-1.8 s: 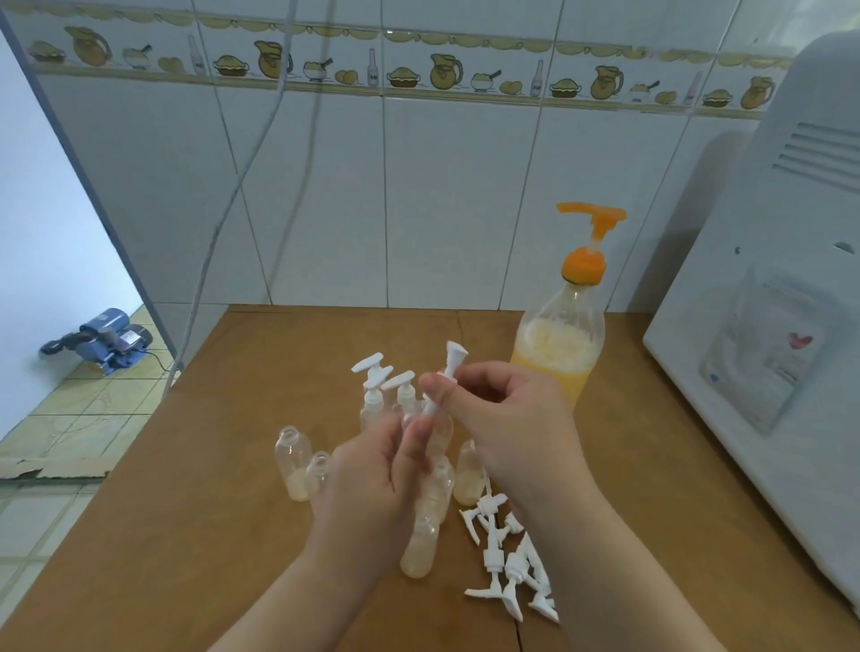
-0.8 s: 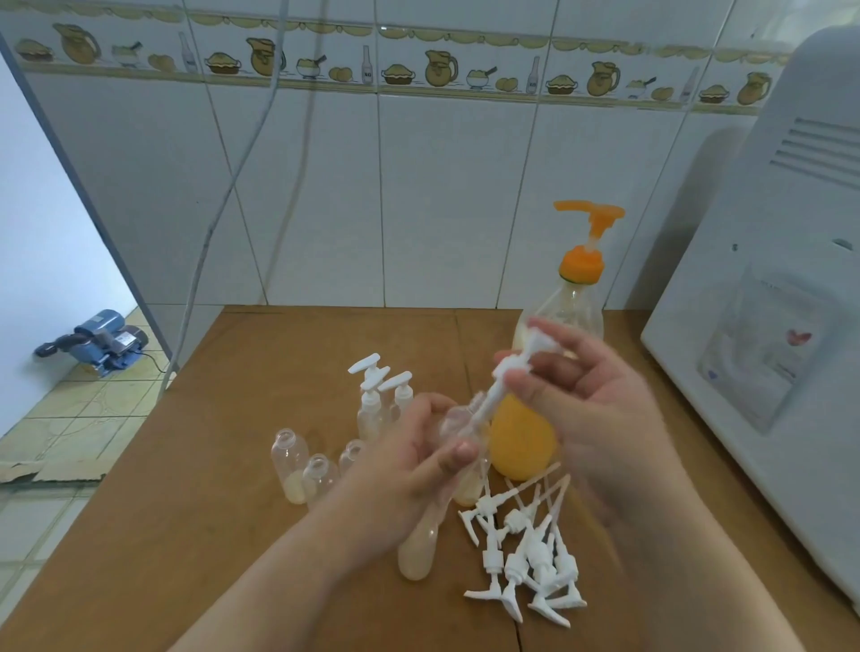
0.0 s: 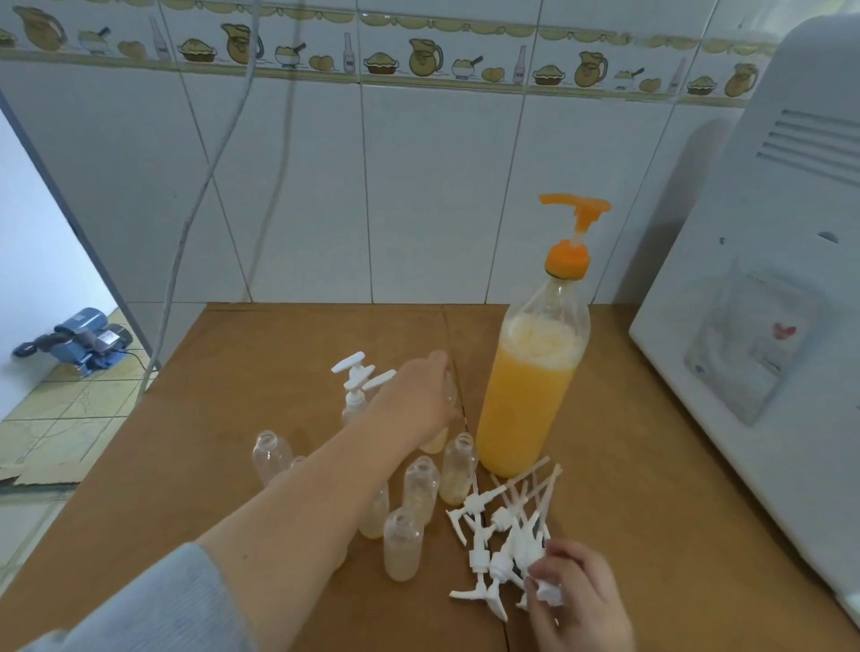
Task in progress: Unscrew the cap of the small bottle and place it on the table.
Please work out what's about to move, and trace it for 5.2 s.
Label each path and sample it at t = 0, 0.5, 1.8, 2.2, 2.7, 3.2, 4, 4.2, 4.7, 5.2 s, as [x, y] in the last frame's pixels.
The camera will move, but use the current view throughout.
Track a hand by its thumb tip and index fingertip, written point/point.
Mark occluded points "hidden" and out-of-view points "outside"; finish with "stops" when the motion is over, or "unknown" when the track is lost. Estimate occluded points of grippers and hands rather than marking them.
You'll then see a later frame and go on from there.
small clear plastic bottle: [439, 419] hidden [422, 436] stops
white pump cap with tube: [540, 571] [518, 560] hidden hidden hidden hidden hidden hidden hidden hidden
small clear plastic bottle: [353, 418] [353, 418] [329, 374] [379, 460] [390, 462] [371, 404] [394, 459] [390, 464] [380, 461] [380, 461]
white pump cap with tube: [355, 398] [355, 398] [310, 323] [405, 346] [417, 356] [586, 318] [527, 550] hidden hidden hidden
left hand: [454, 399]/[445, 376] [437, 426]/[435, 401] [352, 352]/[327, 339] [387, 377]/[406, 425] [378, 368]/[424, 455] [402, 397]/[396, 378] [408, 441]/[405, 407] [402, 447]/[402, 418] [342, 390]/[332, 376] [366, 389]/[355, 378]
right hand: [523, 587]/[524, 579] [494, 611]/[494, 563] [442, 417]/[452, 386] [372, 345]/[401, 343] [421, 382]/[460, 296] [589, 321]/[605, 276] [513, 609]/[511, 569] [481, 631]/[479, 550] [482, 628]/[487, 558] [505, 564]/[507, 530]

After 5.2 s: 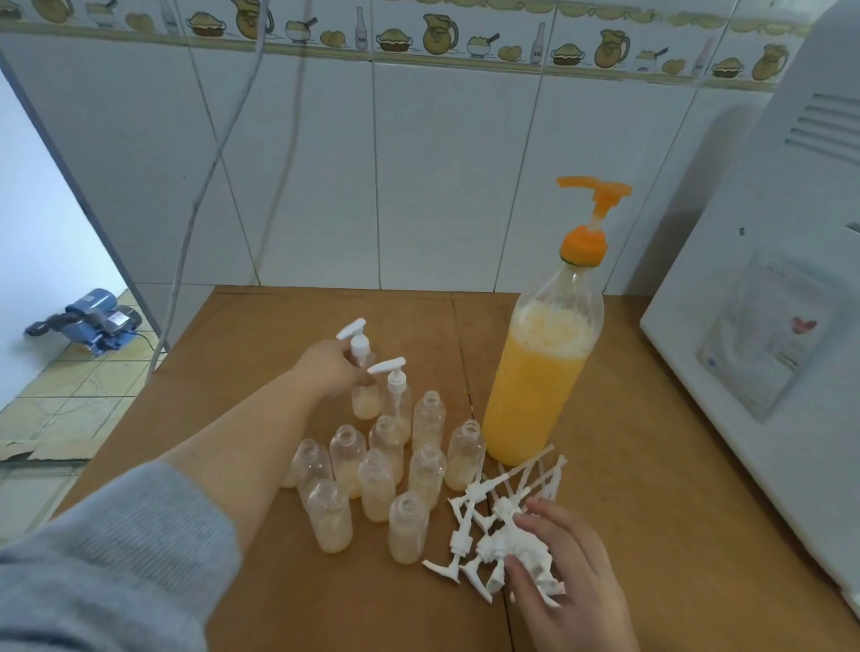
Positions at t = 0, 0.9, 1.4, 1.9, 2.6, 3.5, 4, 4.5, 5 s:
small clear plastic bottle: [364, 390] [338, 509] [361, 473] [322, 351] [332, 424] stops
white pump cap with tube: [360, 345] [419, 367] [440, 352] [652, 398] [537, 561] hidden hidden hidden hidden
small clear plastic bottle: [396, 410] [396, 410] [396, 410] [396, 410] [396, 410] [394, 406] [327, 324] [400, 488] [410, 481]
white pump cap with tube: [396, 379] [396, 379] [396, 379] [396, 379] [396, 379] [393, 369] [288, 247] [460, 396] [464, 379]
left hand: [373, 374]/[362, 363] [383, 366]/[427, 451] [398, 355]/[403, 438] [363, 327]/[341, 314] [336, 428]/[341, 397] [398, 411]/[396, 391] [301, 264]/[348, 284] [449, 455]/[445, 434] [446, 458]/[467, 425]
right hand: [511, 551]/[513, 517] [418, 356]/[427, 309] [431, 357]/[449, 295] [640, 406]/[664, 376] [500, 584]/[511, 555] [529, 572]/[538, 542] [552, 449]/[553, 416] [432, 382]/[442, 384] [491, 391]/[515, 289]

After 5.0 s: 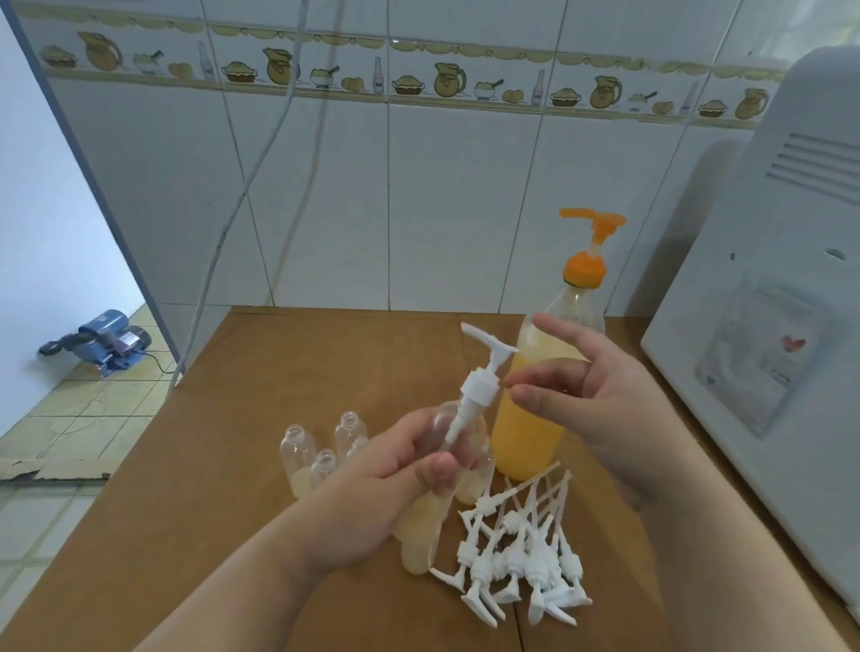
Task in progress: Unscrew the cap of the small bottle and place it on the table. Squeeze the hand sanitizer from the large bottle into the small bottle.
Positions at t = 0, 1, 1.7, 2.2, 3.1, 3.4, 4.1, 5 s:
small clear plastic bottle: [438, 470] [395, 360] [393, 415] [388, 422] [388, 422] [388, 422] hidden hidden
white pump cap with tube: [480, 387] [649, 452] [529, 601] [527, 611] [534, 622] stops
small clear plastic bottle: [349, 525] [349, 525] [349, 525] [349, 525] [348, 526] [350, 526] [480, 289] [517, 248]
left hand: [465, 457]/[482, 431] [418, 357]/[403, 333] [391, 422]/[401, 396] [378, 401]/[391, 364] [375, 557]/[335, 513] [376, 527]/[340, 513] [496, 316]/[472, 275] [525, 266]/[505, 212]
right hand: [504, 397]/[523, 307] [643, 442]/[670, 427] [499, 594]/[507, 593] [492, 600]/[495, 588] [753, 109]/[693, 154] [566, 153]/[577, 242] [581, 157]/[536, 217] [584, 153]/[572, 198]

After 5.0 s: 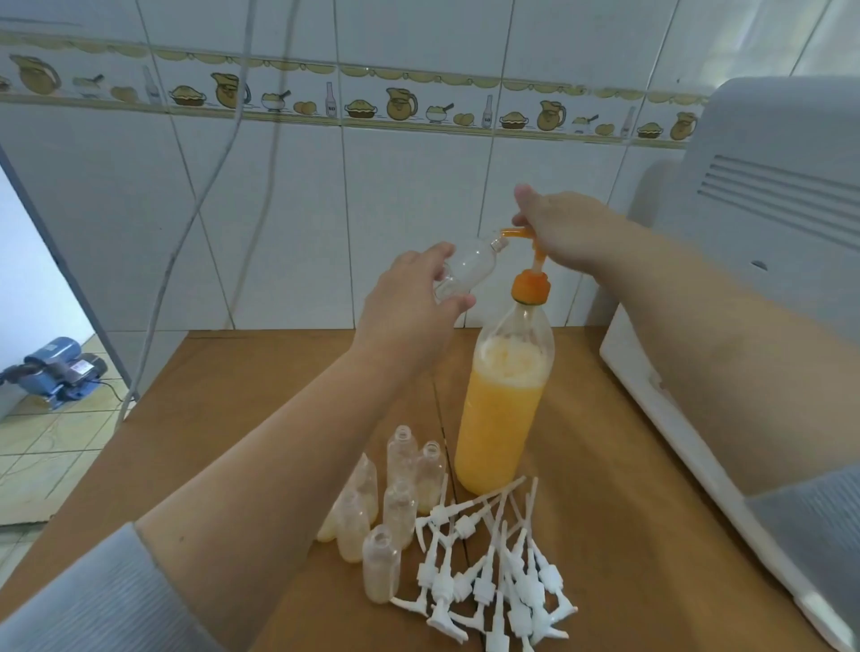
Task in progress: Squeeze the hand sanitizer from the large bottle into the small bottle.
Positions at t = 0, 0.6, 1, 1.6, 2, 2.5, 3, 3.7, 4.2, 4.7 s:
left hand: [471, 287]/[451, 235] [464, 296]/[458, 246] [471, 280]/[468, 227] [469, 294]/[463, 242] [471, 284]/[470, 229] stops
right hand: [521, 178]/[516, 219] [525, 214]/[495, 241] [550, 217]/[532, 232] [537, 310]/[534, 247] [544, 300]/[543, 245] [545, 305]/[541, 247] [541, 303]/[538, 245] [507, 292]/[531, 249] [523, 300]/[530, 248] [523, 292]/[533, 247]

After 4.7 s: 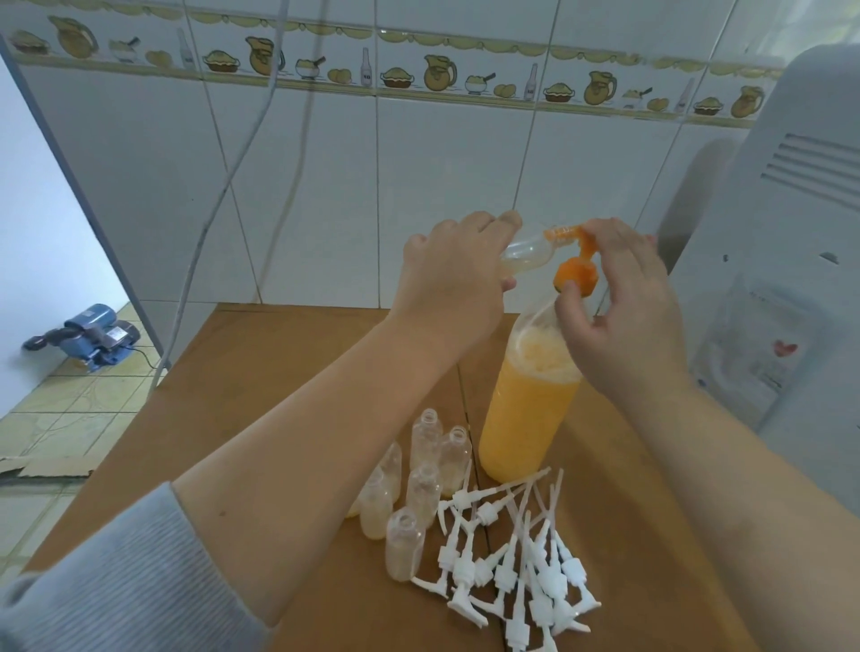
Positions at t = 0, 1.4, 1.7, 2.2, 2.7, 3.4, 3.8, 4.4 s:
small clear plastic bottle: [519, 254] [531, 248] [517, 263] [454, 286] [317, 477] [331, 544] stops
small clear plastic bottle: hidden hidden hidden hidden hidden [280, 469] [282, 466] [401, 275]
left hand: [509, 262]/[516, 202] [525, 254]/[529, 191] [513, 278]/[515, 220] [459, 266]/[477, 264] [363, 496]/[348, 445] [265, 535]/[246, 515] [302, 482]/[284, 431] [421, 295]/[403, 238]
right hand: [569, 276]/[584, 227] [581, 250]/[593, 213] [570, 262]/[577, 227] [599, 233]/[587, 204] [596, 237]/[590, 209] [597, 241]/[591, 213] [593, 242]/[589, 214] [591, 247]/[589, 206]

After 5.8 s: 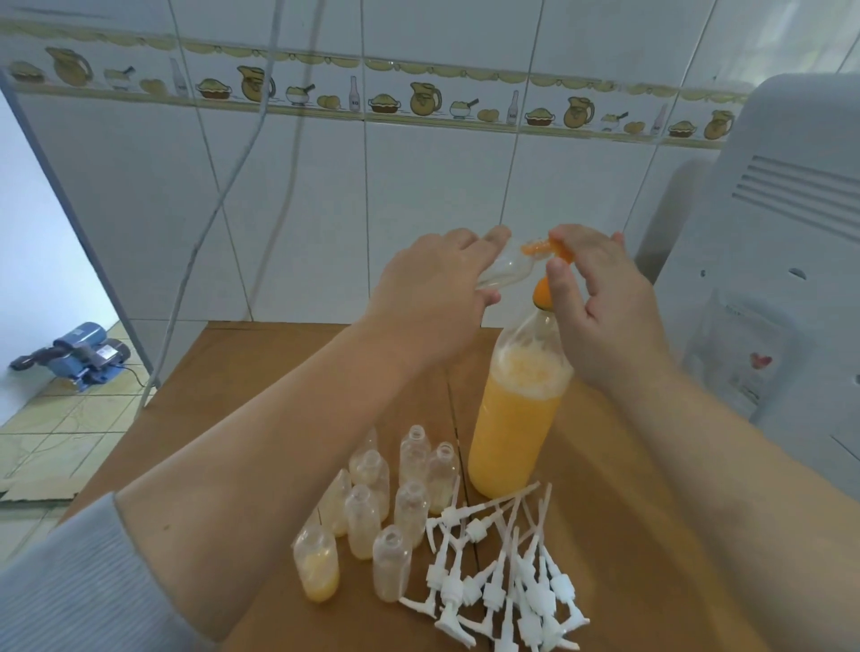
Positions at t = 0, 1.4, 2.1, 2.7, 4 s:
small clear plastic bottle: [500, 268] [494, 285] [500, 282] [493, 289] [499, 290]
left hand: [498, 275]/[506, 211] [496, 292]/[511, 226] [500, 289]/[514, 221] [495, 298]/[506, 229] [497, 304]/[509, 238]
right hand: [556, 254]/[551, 228] [546, 275]/[550, 247] [551, 275]/[551, 248] [541, 282]/[542, 255] [559, 279]/[544, 258]

